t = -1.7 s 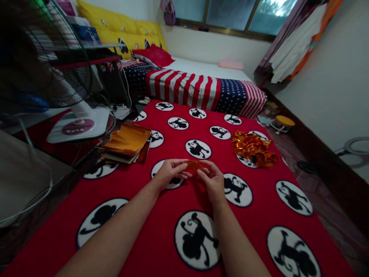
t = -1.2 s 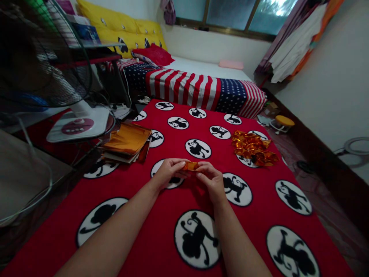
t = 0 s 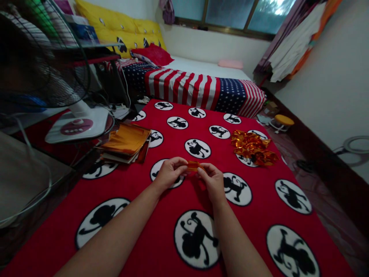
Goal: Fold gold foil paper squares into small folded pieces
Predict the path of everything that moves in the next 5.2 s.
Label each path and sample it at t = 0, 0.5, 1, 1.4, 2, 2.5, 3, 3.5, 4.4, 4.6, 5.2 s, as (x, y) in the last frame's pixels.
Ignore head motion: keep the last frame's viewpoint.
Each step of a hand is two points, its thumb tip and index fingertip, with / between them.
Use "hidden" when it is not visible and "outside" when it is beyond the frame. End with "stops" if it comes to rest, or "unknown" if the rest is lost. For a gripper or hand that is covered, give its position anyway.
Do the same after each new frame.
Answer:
left hand: (190, 167)/(187, 164) (190, 170)/(193, 170) (191, 170)/(193, 167) (191, 170)/(192, 166) (191, 170)/(190, 164) (187, 169)/(190, 165) (185, 168)/(192, 165) (186, 170)/(193, 165) (184, 168)/(192, 165) (184, 168)/(191, 164) (184, 168)/(190, 167)

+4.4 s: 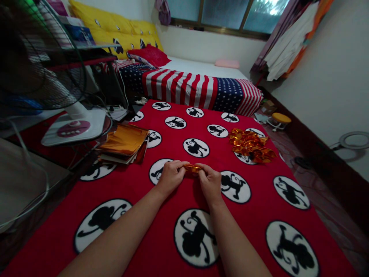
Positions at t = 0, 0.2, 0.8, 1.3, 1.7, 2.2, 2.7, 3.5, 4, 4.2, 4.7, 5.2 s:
left hand: (182, 167)/(191, 164) (183, 167)/(190, 163) (182, 167)/(189, 166) (182, 167)/(187, 164) (183, 168)/(181, 171) (182, 169)/(179, 173) (182, 170)/(180, 175) stops
right hand: (201, 171)/(194, 165) (201, 171)/(195, 165) (200, 170)/(195, 165) (201, 170)/(196, 169) (201, 171)/(197, 171) (203, 173)/(203, 178) (203, 174)/(205, 179) stops

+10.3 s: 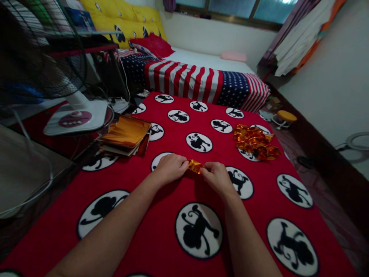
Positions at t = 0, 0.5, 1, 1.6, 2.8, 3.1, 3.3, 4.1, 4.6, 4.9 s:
folded gold foil piece: (195, 167) (196, 167) (196, 167) (197, 167) (195, 166) (195, 166) (193, 167) (193, 159) (196, 156) (197, 148)
left hand: (187, 162)/(183, 169) (188, 163)/(184, 172) (188, 164)/(185, 169) (189, 162)/(184, 167) (186, 160)/(184, 168) (185, 164)/(182, 169) (184, 164)/(182, 169) (184, 150)/(183, 163) (182, 153)/(184, 143) (183, 156)/(191, 147)
right hand: (203, 169)/(207, 177) (203, 168)/(205, 177) (203, 169)/(207, 177) (204, 169)/(207, 177) (203, 168)/(206, 177) (203, 168)/(207, 176) (202, 170)/(205, 178) (204, 158)/(203, 166) (207, 159)/(209, 150) (207, 160)/(203, 154)

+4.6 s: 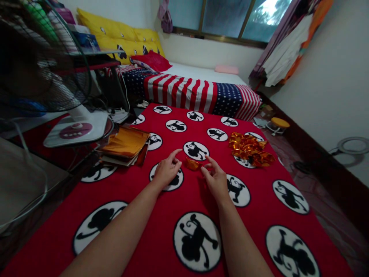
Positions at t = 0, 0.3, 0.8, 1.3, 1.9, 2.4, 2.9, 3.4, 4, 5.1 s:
folded gold foil piece: (193, 165) (194, 157) (192, 163) (220, 150) (245, 157) (244, 158) hidden hidden hidden hidden
left hand: (179, 162)/(181, 152) (181, 164)/(188, 156) (180, 164)/(186, 156) (179, 163)/(185, 159) (180, 162)/(185, 159) (180, 162)/(184, 159) (180, 161)/(184, 159) (179, 160)/(183, 158) (178, 160)/(183, 157) (136, 157)/(133, 148)
right hand: (203, 167)/(205, 158) (203, 168)/(199, 162) (202, 169)/(198, 165) (225, 157)/(223, 153) (255, 161)/(252, 161) (248, 165)/(248, 163) (209, 170)/(206, 169) (191, 175)/(189, 173) stops

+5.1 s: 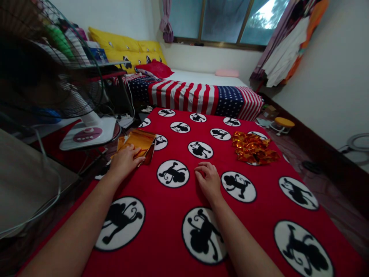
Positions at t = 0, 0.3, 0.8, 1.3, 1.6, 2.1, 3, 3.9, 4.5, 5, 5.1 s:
gold foil sheet with white back: (138, 143) (140, 143) (177, 157) (186, 176) (199, 166) (198, 167) (203, 181) (198, 187) (197, 186) (199, 179) (206, 172)
left hand: (144, 157)/(141, 149) (144, 156)/(143, 155) (183, 166)/(178, 169) (177, 170)/(188, 168) (181, 174)/(191, 164) (187, 176)/(193, 174) (190, 180)/(187, 183) (189, 181)/(185, 187) (186, 178)/(184, 184) (184, 168)/(186, 177) (178, 162)/(186, 171)
right hand: (198, 171)/(194, 171) (198, 171)/(194, 171) (199, 172)/(196, 167) (201, 177)/(194, 175) (212, 171)/(208, 169) (209, 174)/(205, 172) (208, 185)/(207, 189) (210, 182)/(211, 189) (209, 182)/(212, 188) (217, 177)/(217, 180) (224, 175)/(224, 176)

